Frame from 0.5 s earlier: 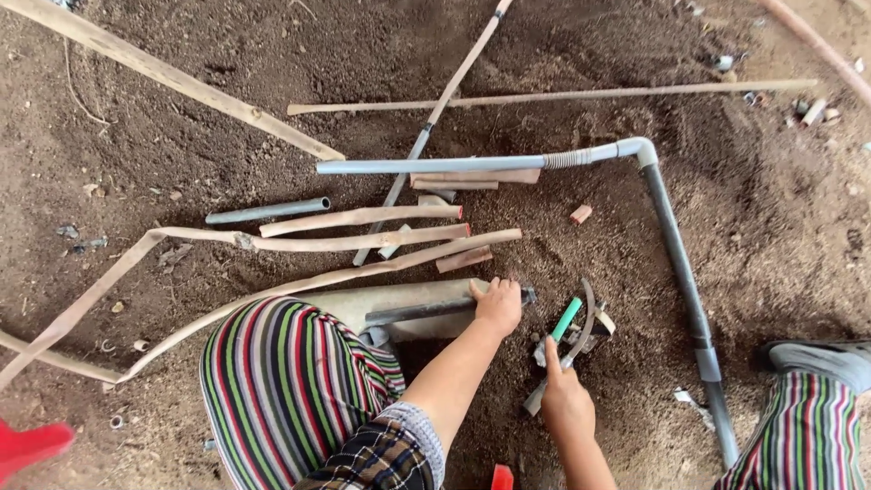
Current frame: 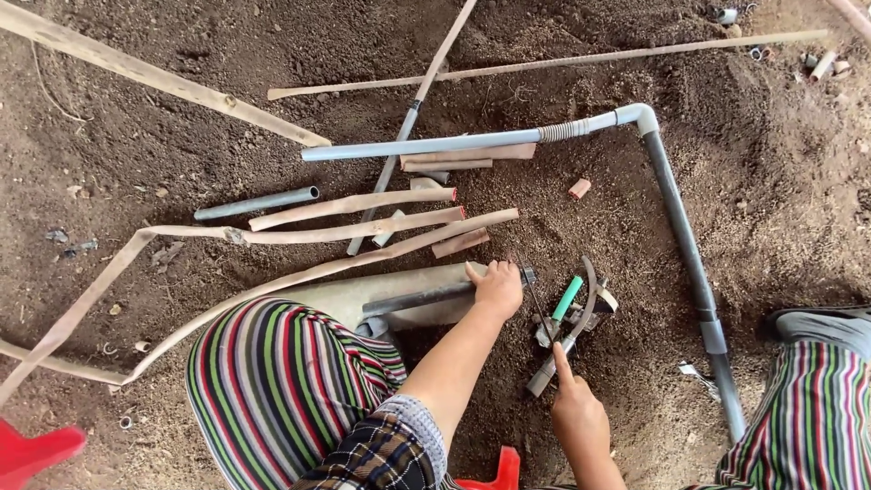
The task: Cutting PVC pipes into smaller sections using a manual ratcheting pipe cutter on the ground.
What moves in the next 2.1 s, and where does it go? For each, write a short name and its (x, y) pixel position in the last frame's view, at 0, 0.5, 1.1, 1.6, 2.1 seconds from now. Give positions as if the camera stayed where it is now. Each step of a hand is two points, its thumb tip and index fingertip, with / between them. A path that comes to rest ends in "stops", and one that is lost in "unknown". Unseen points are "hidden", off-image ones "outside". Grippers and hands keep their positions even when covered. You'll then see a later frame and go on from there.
thin metal cutting blade: (540, 312) (529, 287) (529, 295) (529, 285) (529, 296)
right hand: (567, 388)/(563, 343) (547, 346)/(542, 303) (549, 348)/(538, 305) (543, 338)/(533, 294) (548, 360)/(539, 315)

